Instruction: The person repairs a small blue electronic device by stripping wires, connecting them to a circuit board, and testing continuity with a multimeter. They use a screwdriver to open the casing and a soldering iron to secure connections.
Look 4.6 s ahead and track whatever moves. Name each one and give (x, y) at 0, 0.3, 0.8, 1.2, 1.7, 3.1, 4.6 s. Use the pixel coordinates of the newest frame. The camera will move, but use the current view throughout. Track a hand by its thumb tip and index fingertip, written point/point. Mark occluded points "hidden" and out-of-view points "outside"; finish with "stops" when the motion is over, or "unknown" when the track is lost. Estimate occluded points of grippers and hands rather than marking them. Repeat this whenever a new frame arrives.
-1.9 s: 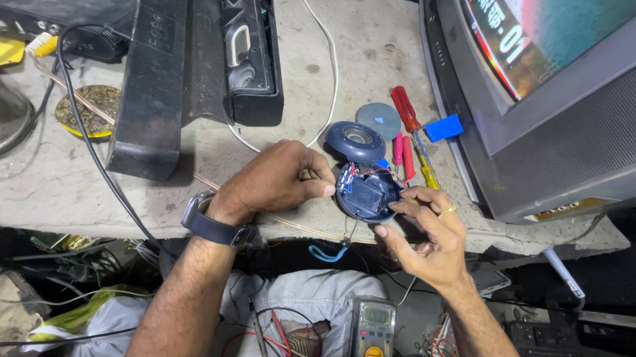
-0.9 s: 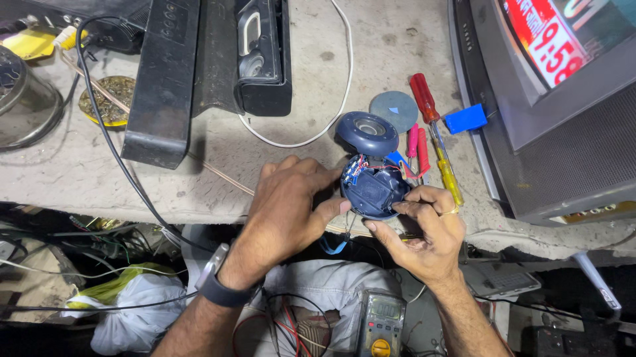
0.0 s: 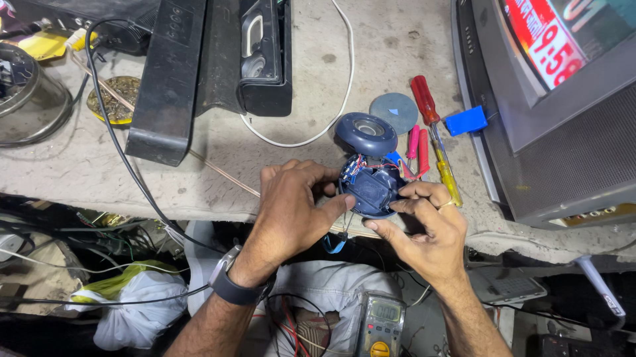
left hand: (351, 204)/(340, 178) (353, 205)/(343, 179) (356, 205)/(342, 179) (359, 204)/(347, 178) (360, 205)/(348, 178) (364, 210)/(360, 164) (364, 210)/(355, 161)
right hand: (370, 229)/(394, 206) (372, 227)/(395, 206) (376, 228)/(399, 206) (378, 228)/(403, 208) stops

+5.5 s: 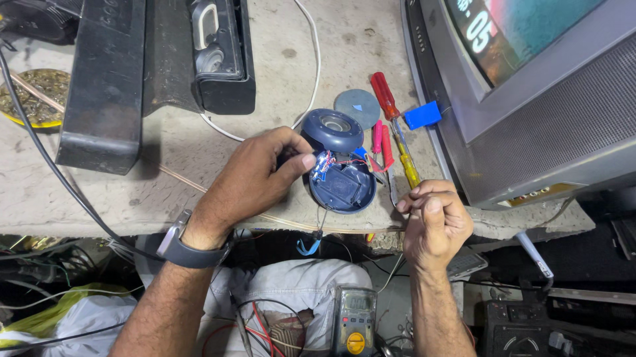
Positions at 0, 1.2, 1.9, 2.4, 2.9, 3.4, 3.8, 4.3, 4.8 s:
left hand: (312, 161)/(305, 155) (302, 152)/(301, 150) (316, 158)/(308, 157) (317, 163)/(310, 161) (200, 76)/(170, 49) (175, 57)/outside (172, 56)/(124, 1) (176, 60)/(129, 2) (180, 60)/(133, 3)
right hand: (435, 204)/(421, 205) (431, 190)/(432, 183) (438, 171)/(424, 174) (424, 150)/(412, 168) (423, 153)/(413, 166) (434, 135)/(426, 154) (435, 142)/(427, 159) (432, 152)/(424, 163) (433, 144)/(425, 159)

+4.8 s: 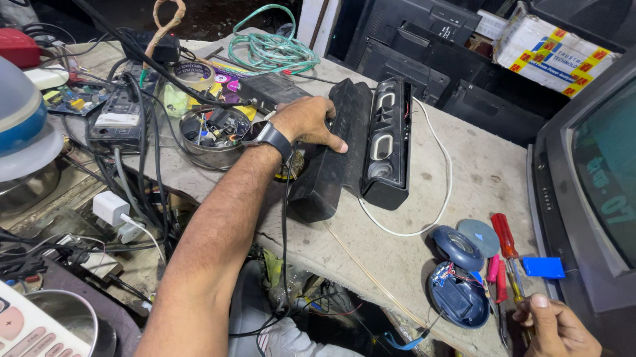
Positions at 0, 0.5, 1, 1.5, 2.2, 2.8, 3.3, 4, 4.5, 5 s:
black smartphone in a light case: hidden hidden hidden hidden hidden hidden hidden hidden (192, 349) outside
left hand: (345, 154)/(330, 115) (339, 145)/(326, 94) (338, 244)/(324, 232) (258, 343)/(254, 353) outside outside (204, 196)/(225, 198) (210, 211)/(218, 214) (215, 338)/(213, 332) unknown
right hand: (538, 295)/(525, 308) (529, 297)/(518, 313) (524, 296)/(518, 307) outside outside outside outside outside outside outside

